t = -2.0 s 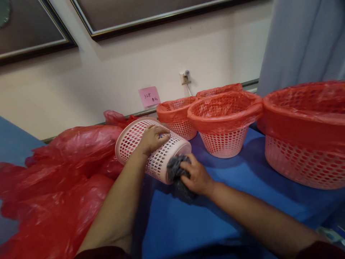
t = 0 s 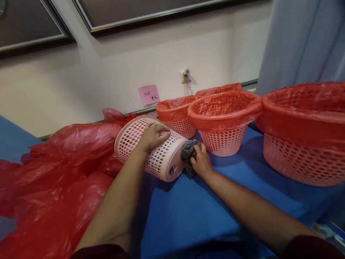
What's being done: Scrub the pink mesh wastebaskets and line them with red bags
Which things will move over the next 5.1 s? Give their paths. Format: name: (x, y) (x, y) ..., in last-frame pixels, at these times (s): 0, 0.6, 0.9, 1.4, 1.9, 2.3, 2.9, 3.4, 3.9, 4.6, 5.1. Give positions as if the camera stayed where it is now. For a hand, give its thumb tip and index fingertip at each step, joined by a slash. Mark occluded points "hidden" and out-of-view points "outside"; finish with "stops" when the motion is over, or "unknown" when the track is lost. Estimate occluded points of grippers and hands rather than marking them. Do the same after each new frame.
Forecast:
dark gray scrubbing cloth: (189, 156) (195, 160) (175, 167) (193, 164) (188, 163) (184, 161) (192, 166) (181, 173) (182, 162) (187, 167) (191, 174)
left hand: (170, 133)/(171, 133) (169, 133)/(172, 133) (170, 133)/(171, 132) (169, 134)/(171, 133) (170, 133)/(171, 133) (170, 133)/(171, 132) (169, 134)/(171, 133) (169, 134)/(170, 132) (170, 134)/(171, 132) (167, 133)/(168, 128) (135, 128)/(131, 134)
right hand: (192, 157)/(190, 148) (197, 154)/(194, 149) (183, 173)/(175, 165) (197, 158)/(193, 153) (190, 159)/(190, 153) (187, 155)/(187, 148) (195, 158)/(192, 153) (189, 174)/(184, 170) (185, 161)/(184, 154) (191, 164)/(188, 159) (195, 172)/(190, 167)

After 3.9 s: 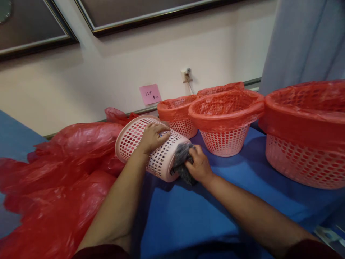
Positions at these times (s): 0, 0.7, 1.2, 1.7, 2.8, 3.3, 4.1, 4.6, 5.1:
unlined pink mesh wastebasket: (153, 147) (151, 146) (156, 146) (162, 128) (164, 158) (165, 158) (169, 151) stops
dark gray scrubbing cloth: (183, 161) (187, 166) (191, 174) (200, 176) (208, 174) (184, 166) (176, 173) (188, 161) (186, 160)
left hand: (170, 133)/(172, 132) (168, 133)/(169, 127) (136, 127)/(132, 133) (129, 118)/(120, 118) (169, 196)/(168, 198) (170, 203)/(169, 198) (163, 183)/(163, 184) (161, 184)/(160, 180) (160, 183)/(161, 183)
right hand: (186, 160)/(184, 154) (192, 164)/(189, 159) (195, 171)/(191, 166) (199, 166)/(197, 158) (215, 178)/(209, 161) (189, 173)/(185, 156) (186, 181)/(176, 169) (197, 171)/(186, 164) (196, 171)/(185, 162)

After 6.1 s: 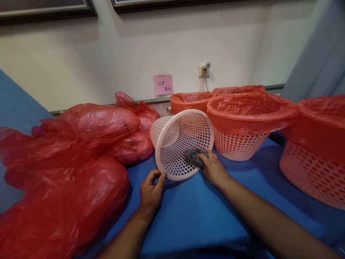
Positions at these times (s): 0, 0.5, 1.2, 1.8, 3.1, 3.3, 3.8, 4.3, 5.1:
dark gray scrubbing cloth: (195, 157) (197, 155) (189, 164) (184, 170) (182, 172) (205, 151) (206, 153) (203, 154) (182, 179)
left hand: (167, 174)/(167, 176) (167, 175)/(168, 177) (176, 180)/(176, 177) (176, 179)/(177, 177) (172, 178)/(174, 177) (169, 176)/(169, 180) (168, 176)/(168, 176) (166, 174)/(167, 175) (175, 179)/(177, 176)
right hand: (205, 167)/(195, 158) (206, 165)/(196, 156) (200, 173)/(192, 160) (195, 179)/(187, 165) (199, 181)/(185, 169) (214, 163)/(204, 153) (213, 164)/(206, 153) (212, 164)/(203, 153) (192, 187)/(181, 173)

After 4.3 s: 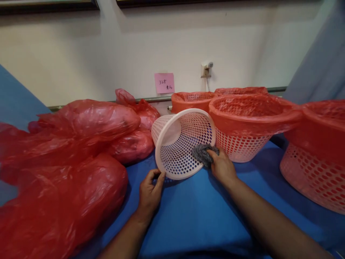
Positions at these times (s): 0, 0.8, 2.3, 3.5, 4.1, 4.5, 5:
dark gray scrubbing cloth: (204, 154) (182, 179) (190, 165) (203, 147) (200, 153) (182, 173) (182, 176)
left hand: (166, 173)/(167, 175) (175, 179)/(176, 176) (173, 177)/(173, 175) (170, 175)/(170, 177) (170, 175)/(170, 176) (174, 178)/(176, 177) (174, 178)/(175, 176)
right hand: (212, 165)/(204, 153) (192, 188)/(181, 173) (205, 173)/(194, 160) (209, 162)/(199, 151) (209, 164)/(196, 156) (196, 181)/(184, 170) (193, 187)/(181, 174)

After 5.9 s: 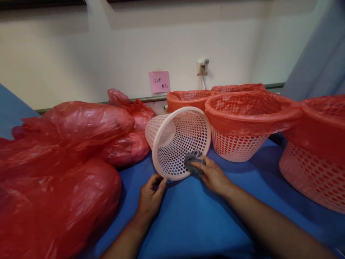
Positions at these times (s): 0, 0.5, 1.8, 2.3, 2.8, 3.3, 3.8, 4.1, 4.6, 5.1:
dark gray scrubbing cloth: (194, 163) (201, 155) (182, 179) (188, 169) (198, 159) (202, 153) (199, 155) (184, 176) (189, 168) (200, 157)
right hand: (202, 175)/(191, 163) (208, 166)/(200, 154) (192, 191)/(181, 176) (198, 180)/(188, 167) (205, 170)/(197, 158) (207, 164)/(202, 152) (204, 167)/(199, 154) (194, 187)/(183, 173) (199, 179)/(190, 165) (205, 168)/(200, 154)

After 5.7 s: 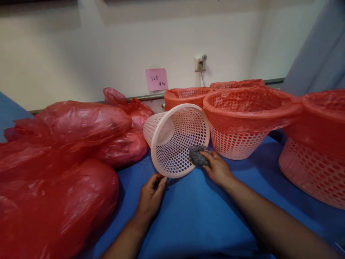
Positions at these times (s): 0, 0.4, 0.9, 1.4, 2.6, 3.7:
dark gray scrubbing cloth: (198, 156) (189, 166) (193, 159) (200, 153) (199, 154) (201, 152)
left hand: (167, 179)/(168, 180) (172, 183)/(170, 191) (168, 178)/(167, 178) (161, 177)/(161, 174) (162, 177)/(163, 175) (160, 176)/(160, 176)
right hand: (204, 166)/(199, 153) (195, 174)/(191, 159) (201, 172)/(192, 159) (205, 164)/(199, 151) (204, 165)/(199, 152) (205, 162)/(201, 149)

